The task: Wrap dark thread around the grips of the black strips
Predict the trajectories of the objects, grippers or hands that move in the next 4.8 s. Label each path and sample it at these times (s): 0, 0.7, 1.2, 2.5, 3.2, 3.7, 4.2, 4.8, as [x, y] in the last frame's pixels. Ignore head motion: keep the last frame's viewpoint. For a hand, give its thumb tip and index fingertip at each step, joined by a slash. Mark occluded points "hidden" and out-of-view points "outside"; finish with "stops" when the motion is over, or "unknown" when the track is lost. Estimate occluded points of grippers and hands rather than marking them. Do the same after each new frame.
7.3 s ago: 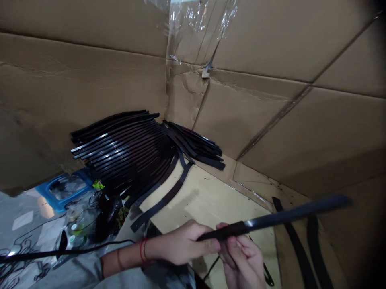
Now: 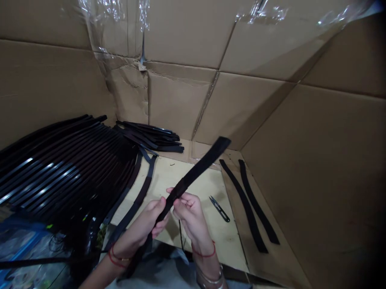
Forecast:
black curved strip with thread-wrapped grip: [173, 197] [176, 200] [175, 199] [181, 198] [181, 201] [176, 192] [180, 193] [175, 196]
dark thread: [180, 231] [182, 234] [184, 237] [190, 243] [195, 243] [198, 243] [189, 230] [190, 213]
left hand: [167, 194]/[166, 215] [175, 215]/[170, 227] [169, 200]/[170, 222] [176, 210]/[172, 217] [180, 202]/[185, 197] [178, 197]/[181, 199] [180, 198]/[185, 197] [171, 197]/[180, 206]
right hand: [170, 196]/[166, 195] [173, 203]/[168, 196] [172, 202]/[168, 198] [178, 201]/[175, 195] [177, 208]/[174, 223] [233, 285]/outside [240, 246]/[230, 225] [176, 205]/[174, 198]

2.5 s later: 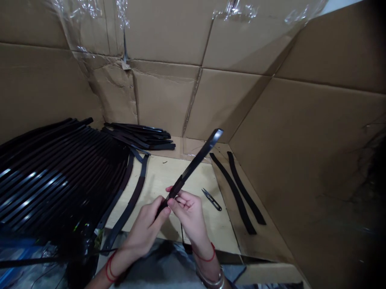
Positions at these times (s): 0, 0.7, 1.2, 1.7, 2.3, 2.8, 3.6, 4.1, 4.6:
dark thread: [182, 233] [189, 233] [192, 233] [181, 221] [181, 206] [188, 212] [187, 209] [189, 209] [185, 239]
left hand: [168, 205]/[165, 212] [171, 196]/[177, 192] [169, 191]/[173, 194] [171, 192]/[176, 191] [162, 192]/[172, 200] [166, 198]/[173, 222] [167, 197]/[172, 220] [167, 194]/[173, 220] [165, 200]/[165, 229]
right hand: [169, 195]/[166, 190] [168, 202]/[166, 216] [226, 266]/[233, 278] [228, 229]/[219, 212] [167, 199]/[165, 193] [176, 201]/[173, 206] [176, 196]/[173, 206] [177, 197]/[174, 207] [173, 203]/[167, 195]

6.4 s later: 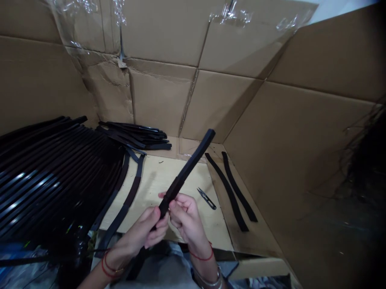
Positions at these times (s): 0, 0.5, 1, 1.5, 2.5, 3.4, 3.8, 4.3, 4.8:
black curved strip with thread-wrapped grip: [169, 197] [172, 187] [170, 198] [173, 194] [172, 190] [172, 194] [172, 195] [165, 195] [167, 192]
dark thread: [170, 214] [177, 220] [180, 230] [179, 205] [182, 204] [179, 207] [176, 206] [175, 206] [182, 209]
left hand: [160, 200]/[161, 224] [166, 194]/[167, 206] [165, 197]/[167, 220] [165, 192]/[163, 212] [162, 193]/[163, 213] [167, 200]/[166, 211] [164, 194]/[166, 214] [161, 196]/[163, 216] [163, 195]/[165, 221]
right hand: [169, 198]/[164, 202] [168, 192]/[164, 187] [168, 198]/[161, 196] [170, 195]/[169, 204] [170, 196]/[171, 210] [168, 201]/[164, 196] [165, 200]/[158, 199] [163, 199]/[165, 210] [169, 200]/[168, 209]

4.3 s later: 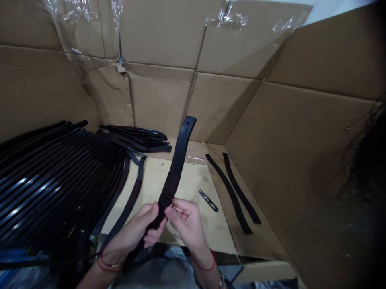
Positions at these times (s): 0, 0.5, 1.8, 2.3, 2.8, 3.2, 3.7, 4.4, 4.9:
black curved strip with thread-wrapped grip: [166, 197] [168, 194] [171, 191] [172, 197] [174, 191] [169, 195] [167, 189] [169, 201] [170, 198]
dark thread: [176, 208] [183, 211] [180, 195] [181, 208] [171, 208] [177, 204] [175, 199] [171, 211] [173, 209]
left hand: [162, 198]/[164, 218] [163, 197]/[166, 223] [167, 199]/[170, 218] [170, 206]/[168, 221] [167, 202]/[168, 212] [163, 198]/[162, 214] [159, 193]/[160, 208] [163, 203]/[165, 224] [162, 193]/[167, 208]
right hand: [164, 201]/[166, 213] [169, 203]/[169, 211] [176, 195]/[174, 195] [169, 200]/[171, 212] [167, 194]/[167, 191] [166, 194]/[163, 197] [167, 192]/[171, 207] [162, 203]/[158, 200] [162, 201]/[164, 207]

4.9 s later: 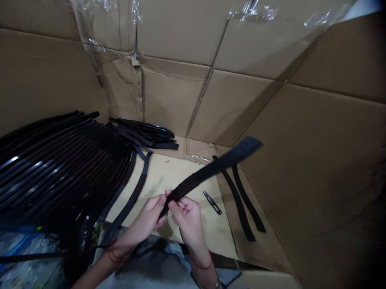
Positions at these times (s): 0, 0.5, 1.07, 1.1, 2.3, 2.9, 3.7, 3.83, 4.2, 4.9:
dark thread: [179, 206] [182, 199] [178, 232] [177, 231] [178, 235] [181, 241] [180, 204] [182, 240] [178, 235] [181, 239]
left hand: [168, 190]/[171, 205] [171, 198]/[168, 212] [167, 192]/[166, 207] [168, 193]/[165, 207] [164, 192]/[167, 210] [166, 200]/[169, 218] [169, 199]/[167, 213] [163, 193]/[165, 215] [160, 190]/[163, 222] [164, 194]/[166, 218]
right hand: [169, 197]/[169, 204] [173, 194]/[171, 204] [169, 194]/[169, 205] [168, 196]/[167, 204] [166, 198]/[168, 209] [164, 209]/[166, 214] [170, 197]/[168, 206] [167, 200]/[170, 212] [163, 203]/[161, 202] [167, 201]/[169, 213]

